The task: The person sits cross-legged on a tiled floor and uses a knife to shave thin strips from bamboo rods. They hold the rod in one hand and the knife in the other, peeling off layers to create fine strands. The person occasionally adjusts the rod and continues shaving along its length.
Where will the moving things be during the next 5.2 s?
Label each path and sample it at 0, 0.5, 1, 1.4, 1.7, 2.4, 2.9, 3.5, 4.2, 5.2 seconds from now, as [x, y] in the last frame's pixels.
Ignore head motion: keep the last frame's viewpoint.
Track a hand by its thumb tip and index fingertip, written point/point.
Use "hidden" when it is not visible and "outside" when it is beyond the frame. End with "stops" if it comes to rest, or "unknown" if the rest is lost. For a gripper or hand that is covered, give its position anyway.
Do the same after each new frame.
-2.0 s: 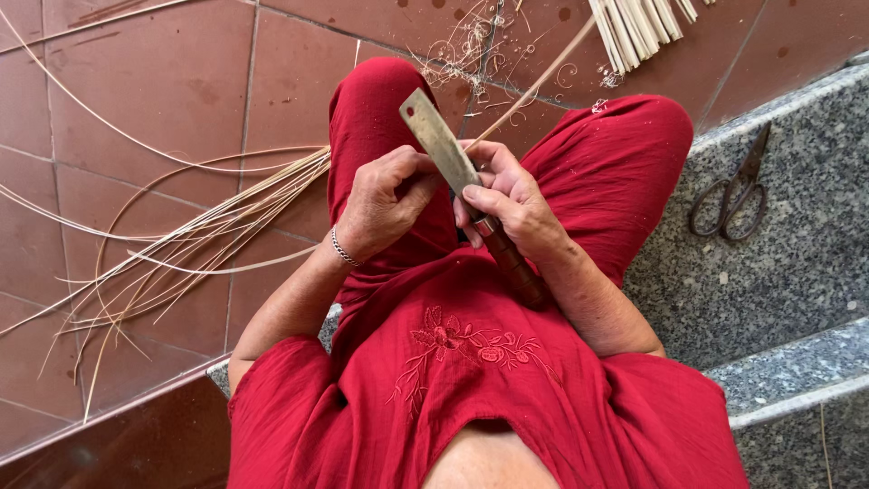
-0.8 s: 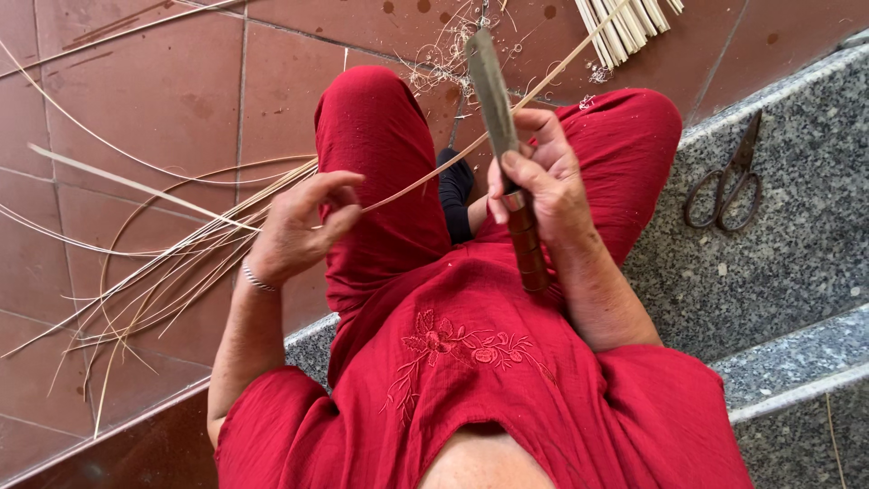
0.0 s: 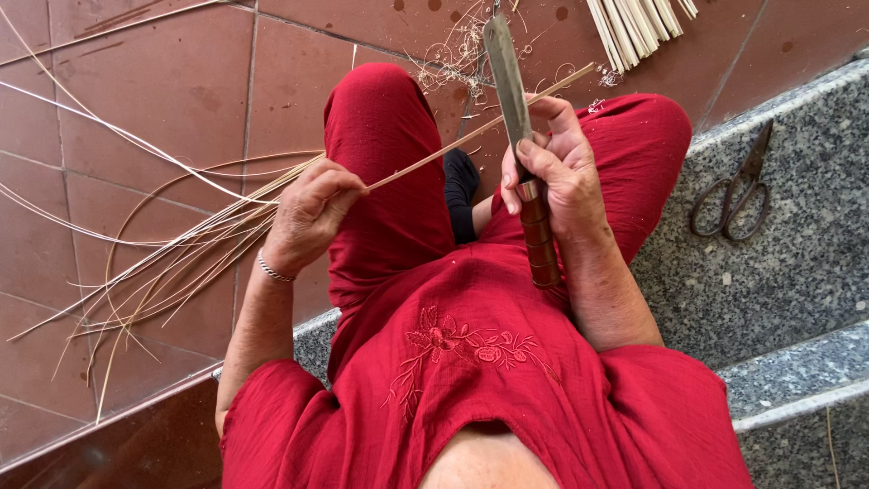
knife with wooden handle: [521, 155] [458, 188] [512, 183] [509, 199] [497, 199] [508, 200] stops
long thin bamboo strip: [369, 189] [265, 208] [248, 189] [240, 174] [242, 196] [254, 184] [254, 183] [257, 182] stops
left hand: [360, 193]/[362, 191] [428, 167]/[430, 144] [424, 163]/[427, 149] [430, 161]/[426, 159] [437, 166]/[434, 162] [465, 169]/[461, 165] [464, 175]/[461, 172] [466, 172]/[460, 173] [468, 173]/[463, 181] [473, 179]/[468, 183]
right hand: [524, 143]/[524, 102] [456, 182]/[454, 141] [512, 179]/[512, 108] [536, 170]/[480, 146] [516, 194]/[479, 141] [532, 186]/[481, 152] [542, 190]/[482, 163] [546, 189]/[482, 163] [541, 184]/[484, 162] [537, 182]/[489, 169]

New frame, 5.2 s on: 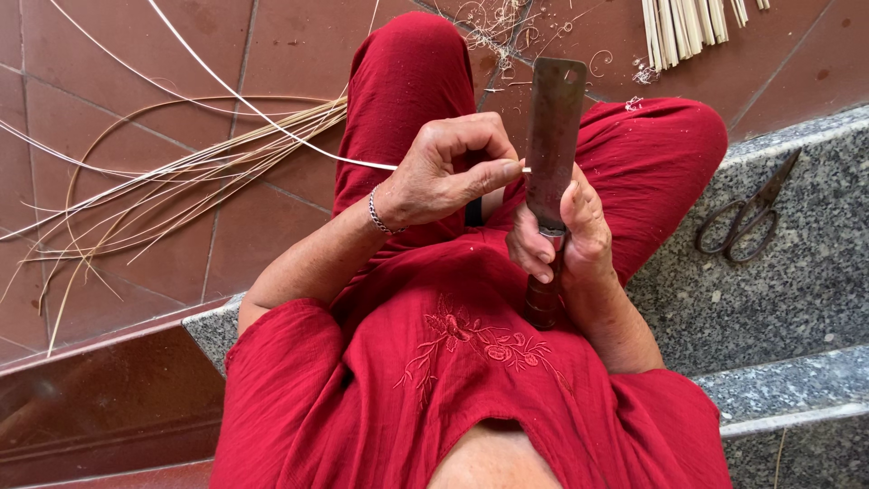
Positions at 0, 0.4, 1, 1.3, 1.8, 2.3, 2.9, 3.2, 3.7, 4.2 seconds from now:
knife with wooden handle: [549, 197] [555, 193] [556, 189] [550, 186] [607, 169] [579, 175] [571, 169] [593, 163] [578, 165] [588, 147]
long thin bamboo strip: [285, 132] [286, 133] [281, 127] [284, 125] [294, 117] [283, 121] [287, 113] [287, 125] [270, 137] [300, 132]
left hand: [515, 171]/[507, 173] [513, 163]/[506, 164] [518, 161]/[503, 163] [517, 161]/[504, 159] [523, 157]/[518, 149] [538, 154]/[527, 156] [539, 149]/[528, 151] [563, 168]/[529, 153] [547, 155]/[525, 163] [496, 179]/[480, 194]
right hand: [586, 186]/[532, 162] [593, 182]/[531, 151] [591, 168]/[528, 161] [589, 164]/[523, 162] [652, 164]/[577, 149] [620, 159]/[546, 151] [615, 151]/[547, 147] [635, 159]/[580, 156] [622, 156]/[558, 148] [633, 140]/[567, 125]

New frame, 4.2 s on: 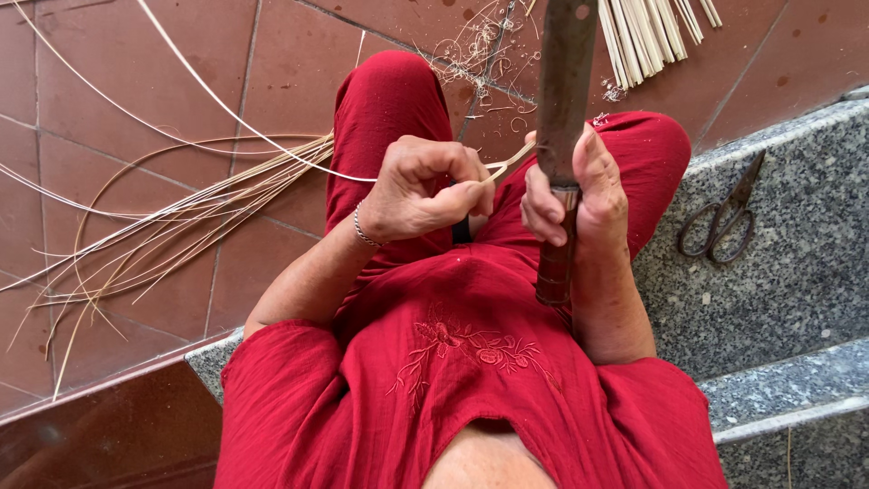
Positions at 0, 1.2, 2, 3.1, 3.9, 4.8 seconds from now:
knife with wooden handle: [559, 152] [605, 322] [619, 396] [661, 150] [669, 69] [575, 141]
long thin bamboo strip: [292, 153] [357, 256] [389, 278] [526, 250] [507, 152] [504, 119]
left hand: [475, 187]/[461, 201] [546, 350]/[538, 339] [536, 443]/[545, 400] [499, 246]/[500, 238] [487, 155]/[486, 151] [478, 124]/[474, 116]
right hand: [599, 142]/[539, 134] [652, 327]/[560, 378] [663, 386]/[570, 446] [729, 123]/[628, 130] [720, 30]/[657, 37] [618, 113]/[542, 107]

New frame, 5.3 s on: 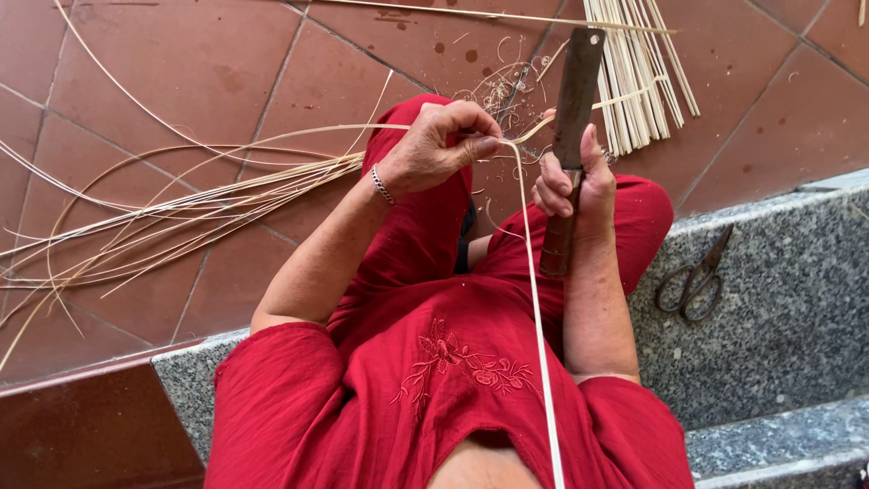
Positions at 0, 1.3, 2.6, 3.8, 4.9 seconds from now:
knife with wooden handle: [568, 153] [599, 113] [549, 447] [632, 231] [660, 155]
long thin bamboo strip: [509, 143] [495, 99] [512, 462] [524, 263] [520, 180]
left hand: [497, 146]/[495, 139] [479, 104]/[479, 103] [519, 454]/[527, 402] [519, 267]/[519, 253] [464, 168]/[458, 164]
right hand: [600, 128]/[553, 114] [633, 79]/[597, 68] [587, 427]/[517, 449] [684, 210]/[612, 189] [703, 134]/[655, 123]

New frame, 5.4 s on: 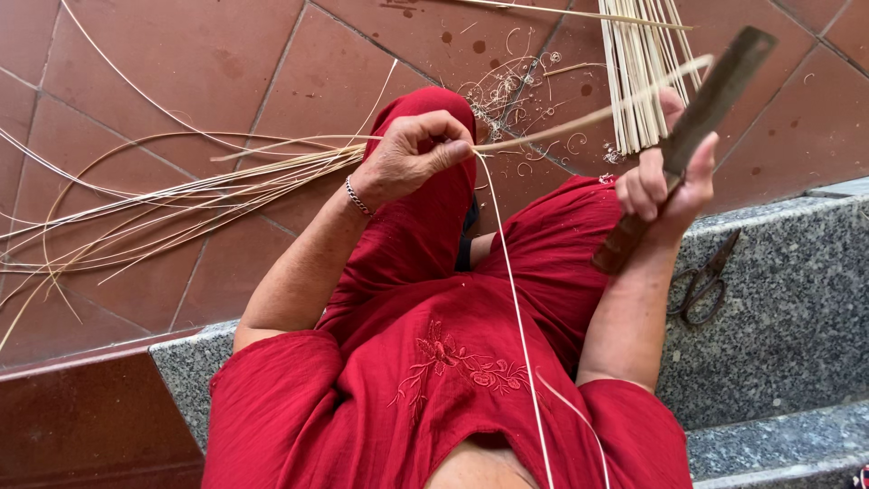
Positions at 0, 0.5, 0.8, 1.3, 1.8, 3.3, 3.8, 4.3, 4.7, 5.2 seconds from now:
knife with wooden handle: [676, 152] [552, 165] [548, 136] [555, 108] [565, 103] [503, 368] [635, 219] [628, 161] [615, 137] [516, 185]
long thin bamboo strip: [479, 151] [513, 134] [479, 112] [482, 91] [466, 78] [454, 364] [507, 227] [510, 188] [471, 159] [496, 166]
left hand: [468, 149]/[469, 148] [470, 133]/[462, 131] [465, 115]/[468, 112] [456, 91]/[458, 90] [448, 80]/[454, 83] [427, 349]/[430, 303] [477, 213]/[471, 203] [458, 177]/[458, 172] [465, 167]/[460, 163] [483, 160]/[466, 153]
right hand: [719, 143]/[668, 104] [580, 144]/[526, 129] [574, 107]/[533, 108] [578, 74]/[543, 69] [589, 66]/[556, 63] [526, 362]/[458, 349] [691, 212]/[608, 180] [673, 142]/[612, 120] [663, 114]/[610, 95] [541, 175]/[502, 161]

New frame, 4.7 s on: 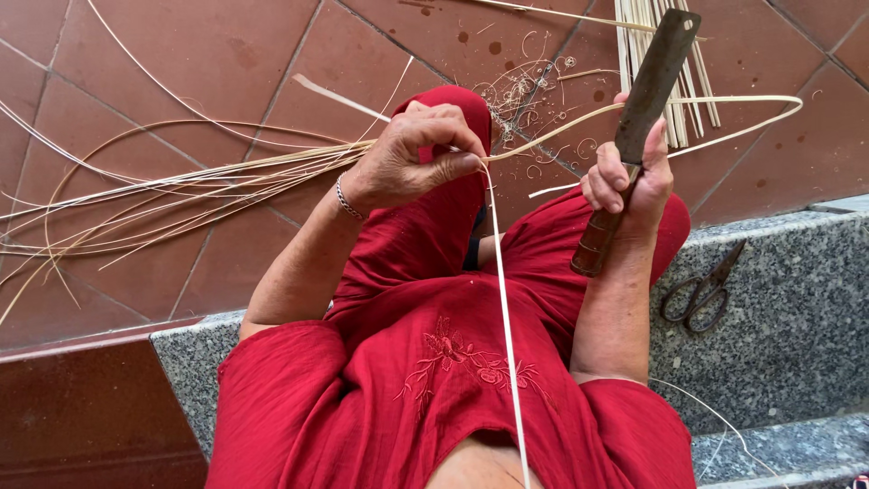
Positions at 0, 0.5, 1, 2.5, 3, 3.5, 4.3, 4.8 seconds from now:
knife with wooden handle: [630, 147] [532, 189] [564, 158] [544, 131] [551, 117] [549, 117] [515, 132] [530, 127]
long thin bamboo strip: [486, 160] [512, 168] [492, 136] [511, 85] [486, 88] [478, 84] [490, 84] [489, 93]
left hand: [482, 167]/[477, 163] [500, 162]/[482, 154] [467, 136]/[465, 131] [466, 80]/[463, 74] [478, 93]/[475, 85] [474, 99]/[481, 84] [466, 92]/[475, 83] [486, 102]/[486, 93]
right hand: [680, 127]/[628, 104] [559, 180]/[518, 164] [596, 134]/[541, 121] [571, 97]/[519, 81] [575, 82]/[535, 70] [574, 76]/[538, 65] [527, 91]/[497, 101] [548, 87]/[510, 82]

